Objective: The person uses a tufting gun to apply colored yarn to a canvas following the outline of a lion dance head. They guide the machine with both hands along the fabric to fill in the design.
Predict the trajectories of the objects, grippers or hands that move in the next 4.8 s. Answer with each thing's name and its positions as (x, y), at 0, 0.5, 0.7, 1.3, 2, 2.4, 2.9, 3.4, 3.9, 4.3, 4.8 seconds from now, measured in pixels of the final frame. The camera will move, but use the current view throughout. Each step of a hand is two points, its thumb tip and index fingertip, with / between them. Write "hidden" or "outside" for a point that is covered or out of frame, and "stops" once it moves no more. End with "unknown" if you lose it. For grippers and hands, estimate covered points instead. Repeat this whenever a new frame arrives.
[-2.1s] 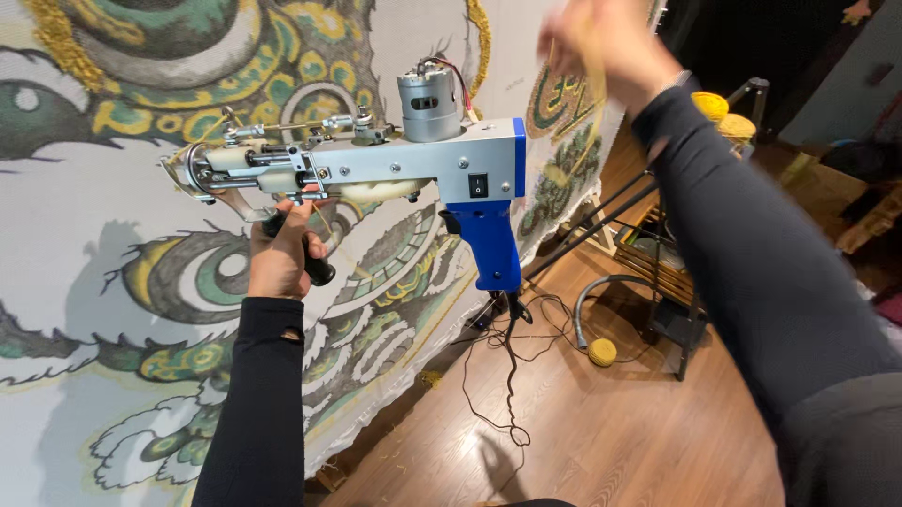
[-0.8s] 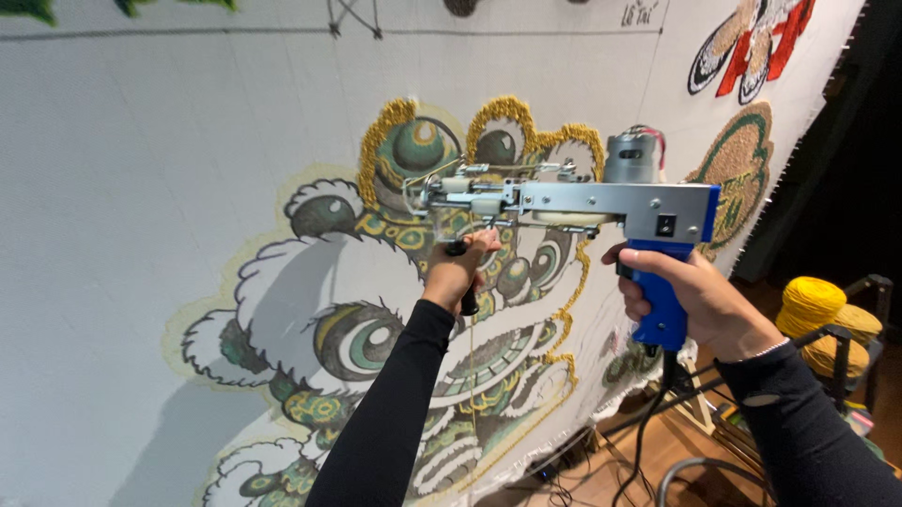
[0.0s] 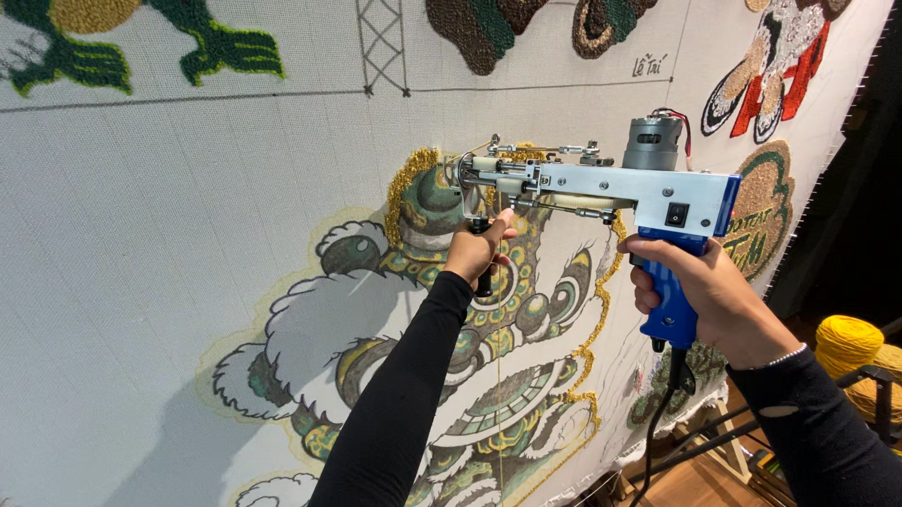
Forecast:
blue and silver tufting gun: (630, 190) (622, 188) (612, 186) (568, 178) (588, 174) (645, 177) (630, 192) (607, 185) (560, 189) (564, 185) (615, 176)
left hand: (510, 214)/(511, 234) (502, 213)/(505, 228) (497, 213)/(499, 227) (471, 201)/(476, 215) (483, 200)/(488, 195) (515, 213)/(523, 217) (512, 223)/(514, 230) (498, 213)/(501, 219) (464, 203)/(471, 213) (462, 199)/(469, 208) (500, 204)/(510, 205)
right hand: (636, 246)/(631, 249) (626, 243)/(618, 247) (616, 240)/(608, 245) (563, 228)/(566, 240) (586, 227)/(579, 237) (654, 235)/(625, 241) (638, 245)/(612, 251) (612, 241)/(596, 245) (556, 241)/(557, 247) (560, 234)/(558, 242) (626, 235)/(603, 231)

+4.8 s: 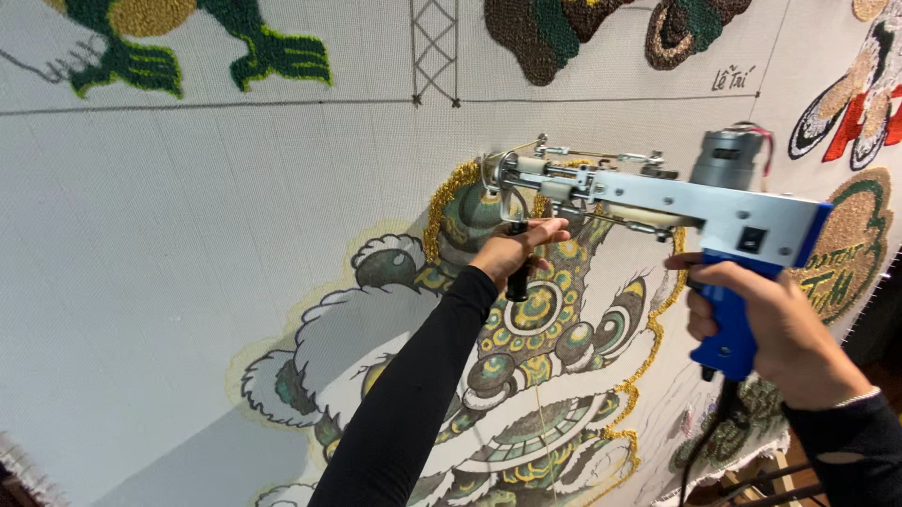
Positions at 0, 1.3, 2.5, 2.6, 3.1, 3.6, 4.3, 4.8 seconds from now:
blue and silver tufting gun: (691, 206) (697, 218) (648, 202) (640, 203) (639, 195) (669, 199) (710, 218) (701, 217)
left hand: (555, 224)/(565, 226) (562, 251)/(562, 259) (533, 230)/(532, 239) (528, 228)/(527, 238) (525, 214)/(525, 226) (548, 222)/(548, 213) (566, 245)/(569, 248) (561, 246)/(564, 250)
right hand: (700, 275)/(671, 266) (714, 290)/(681, 284) (654, 268)/(638, 270) (644, 268)/(631, 272) (636, 257)/(632, 268) (674, 267)/(650, 267) (727, 288)/(687, 280) (716, 286)/(676, 279)

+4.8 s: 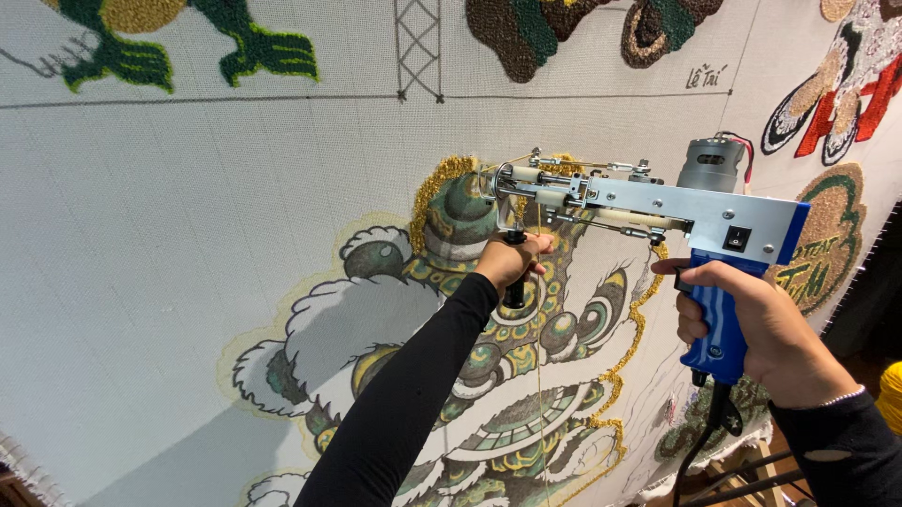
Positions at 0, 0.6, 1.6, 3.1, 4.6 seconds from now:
blue and silver tufting gun: (679, 208) (626, 196) (652, 192) (669, 208) (694, 200)
left hand: (547, 239)/(550, 244) (518, 226)/(520, 227) (537, 215)/(532, 204) (547, 231)/(548, 235) (559, 216)/(566, 218)
right hand: (691, 273)/(654, 268) (627, 257)/(609, 261) (654, 258)/(627, 259) (674, 274)/(645, 274) (700, 269)/(663, 264)

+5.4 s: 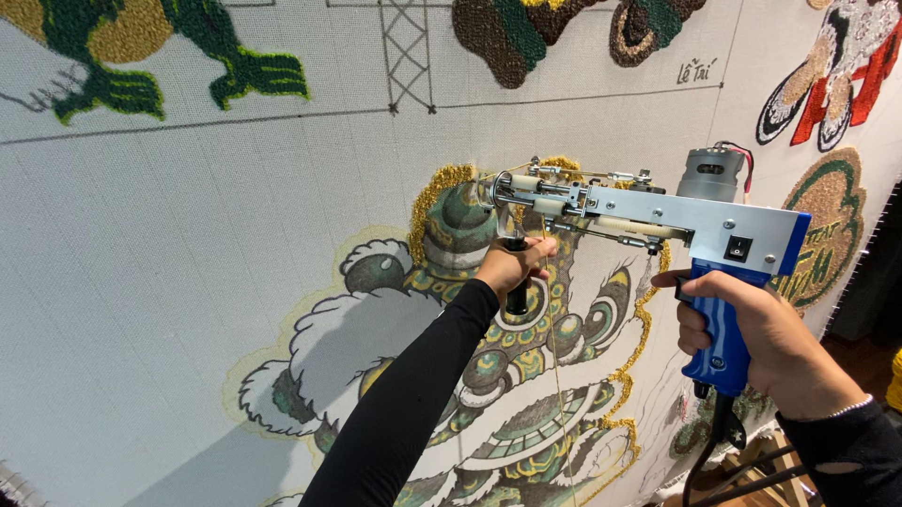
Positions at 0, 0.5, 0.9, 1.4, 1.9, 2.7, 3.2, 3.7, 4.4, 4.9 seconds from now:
blue and silver tufting gun: (676, 217) (649, 203) (617, 208) (619, 195) (664, 202) (677, 217) (670, 212) (621, 209) (621, 199) (682, 218)
left hand: (551, 243)/(549, 246) (535, 234)/(536, 237) (512, 223)/(515, 224) (511, 211)/(517, 208) (545, 219)/(542, 214) (552, 240)/(554, 246) (548, 238)/(544, 244) (521, 223)/(522, 226) (513, 212)/(520, 220) (555, 230)/(562, 233)
right hand: (690, 284)/(656, 283) (656, 269)/(638, 272) (615, 267)/(607, 277) (616, 256)/(611, 265) (674, 270)/(647, 270) (693, 285)/(658, 285) (683, 280)/(650, 281) (623, 269)/(615, 273) (618, 260)/(608, 265) (692, 288)/(664, 283)

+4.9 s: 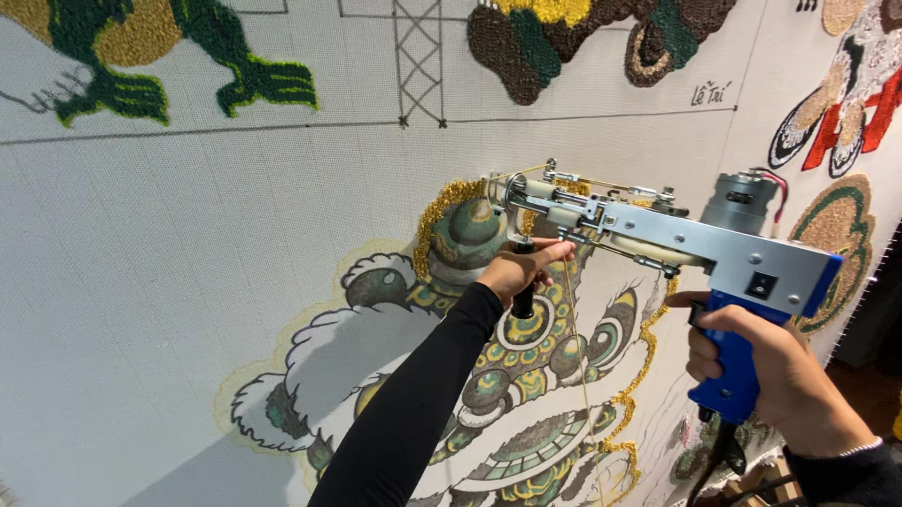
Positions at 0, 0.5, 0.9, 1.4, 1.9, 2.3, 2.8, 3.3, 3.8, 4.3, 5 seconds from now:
blue and silver tufting gun: (698, 242) (692, 247) (685, 245) (628, 232) (628, 220) (666, 227) (716, 240) (697, 244) (664, 233) (622, 226) (677, 239)
left hand: (565, 248)/(571, 250) (562, 261)/(562, 270) (559, 259)/(559, 269) (530, 238)/(532, 245) (520, 227)/(526, 228) (546, 235)/(546, 230) (577, 254)/(580, 258) (564, 260)/(567, 265) (547, 249)/(548, 253) (521, 235)/(523, 240) (554, 241)/(553, 236)
right hand: (708, 315)/(677, 308) (703, 318)/(675, 317) (695, 314)/(659, 310) (633, 295)/(617, 295) (631, 281)/(621, 291) (671, 293)/(639, 285) (732, 313)/(688, 300) (710, 313)/(673, 308) (672, 300)/(647, 299) (620, 286)/(613, 298) (682, 308)/(647, 301)

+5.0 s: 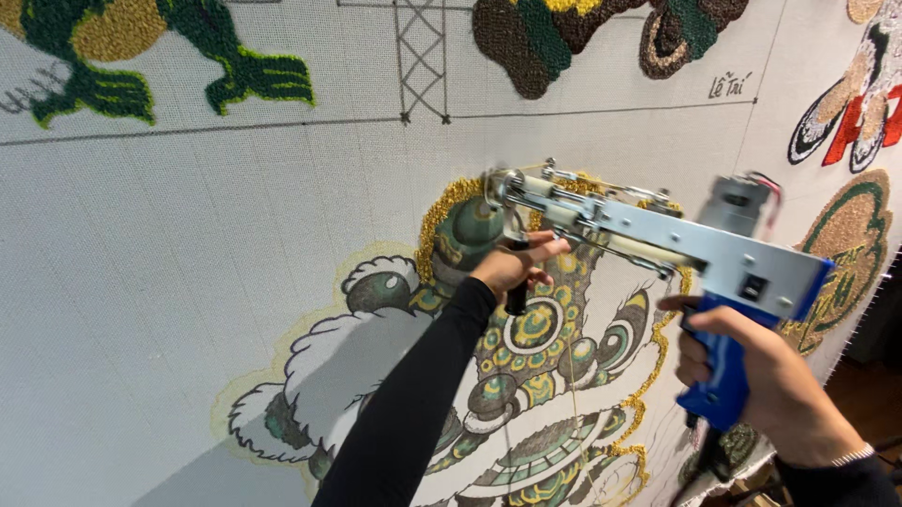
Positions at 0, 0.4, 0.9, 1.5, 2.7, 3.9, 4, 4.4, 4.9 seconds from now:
blue and silver tufting gun: (693, 245) (708, 285) (492, 357) (458, 367) (444, 373) (461, 391) (467, 394) (573, 422) (681, 460)
left hand: (562, 245)/(561, 239) (563, 286)/(567, 283) (399, 409)/(394, 401) (363, 431)/(355, 434) (353, 443)/(348, 450) (363, 450)/(356, 449) (370, 449)/(361, 448) (455, 441)/(451, 440) (554, 464)/(547, 458)
right hand: (699, 319)/(661, 311) (780, 321)/(717, 311) (507, 220)/(509, 217) (489, 204)/(496, 212) (484, 212)/(491, 218) (518, 306)/(513, 279) (558, 334)/(526, 331) (631, 469)/(611, 471) (716, 500)/outside

